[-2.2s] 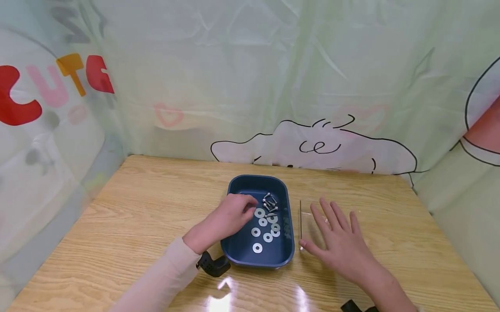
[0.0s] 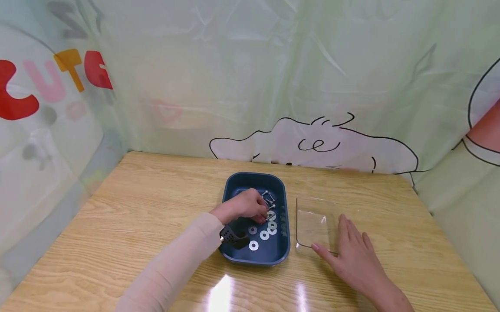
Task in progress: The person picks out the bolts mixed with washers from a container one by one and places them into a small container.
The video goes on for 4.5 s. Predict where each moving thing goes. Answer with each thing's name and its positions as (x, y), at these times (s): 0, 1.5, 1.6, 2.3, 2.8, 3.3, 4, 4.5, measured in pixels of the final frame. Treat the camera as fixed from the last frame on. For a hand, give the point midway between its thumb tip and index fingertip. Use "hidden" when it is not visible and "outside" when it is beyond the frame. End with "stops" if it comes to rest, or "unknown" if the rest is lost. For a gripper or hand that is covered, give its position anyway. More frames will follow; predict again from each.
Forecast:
dark blue plastic tub: (255, 218) (255, 218) (255, 218) (255, 218) (255, 218) (248, 219) (231, 218) (225, 218)
small silver bolt: hidden (281, 219) (282, 219) (283, 224) (269, 220) (259, 216) (242, 213) (237, 212)
left hand: (280, 212) (292, 218) (292, 218) (293, 222) (282, 219) (271, 216) (255, 211) (250, 209)

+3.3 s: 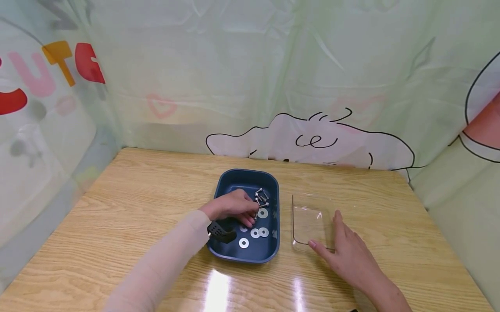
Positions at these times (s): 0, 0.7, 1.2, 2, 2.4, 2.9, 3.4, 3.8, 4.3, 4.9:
dark blue plastic tub: (245, 216) (228, 215) (222, 216) stops
small silver bolt: (256, 213) (239, 210) (235, 209) (237, 208) (249, 203) (265, 200) (276, 202) (285, 202) (295, 205) (307, 211)
left hand: (268, 213) (252, 208) (247, 206) (253, 202) (263, 197) (278, 194) (288, 195) (295, 197) (307, 199) (320, 204)

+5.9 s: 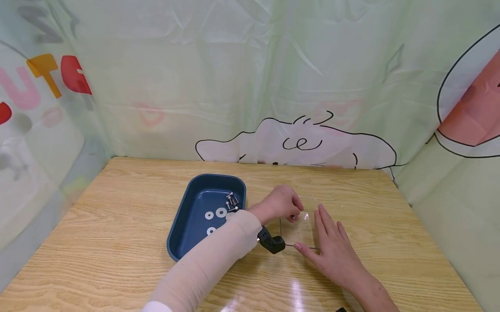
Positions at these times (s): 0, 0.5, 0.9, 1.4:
left hand: (312, 212) (311, 209) (305, 201) (285, 187)

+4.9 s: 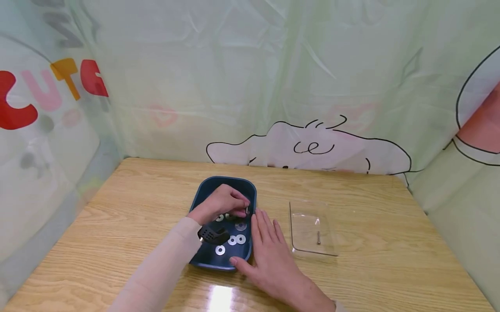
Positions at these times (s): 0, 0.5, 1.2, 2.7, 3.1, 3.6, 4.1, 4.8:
small silver bolt: (247, 210) (250, 203) (269, 203) (309, 221) (311, 227) (315, 233) (318, 239) (318, 239)
left hand: (260, 203) (263, 196) (283, 196) (323, 216) (326, 223) (326, 226) (326, 226) (321, 207)
right hand: (254, 233) (271, 228) (314, 221) unknown

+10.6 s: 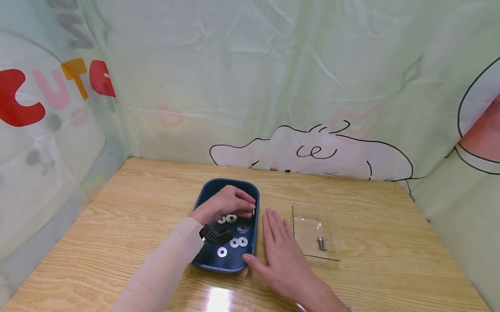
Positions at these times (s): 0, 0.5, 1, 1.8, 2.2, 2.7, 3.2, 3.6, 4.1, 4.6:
small silver bolt: (253, 211) (258, 205) (265, 204) (285, 208) (298, 214) (307, 219) (315, 227) (316, 232) (316, 238) (316, 238)
left hand: (266, 205) (270, 199) (279, 197) (300, 203) (312, 209) (321, 214) (330, 221) (331, 227) (328, 229) (331, 224)
right hand: (265, 233) (283, 225) (306, 221) (333, 226) (337, 232) stops

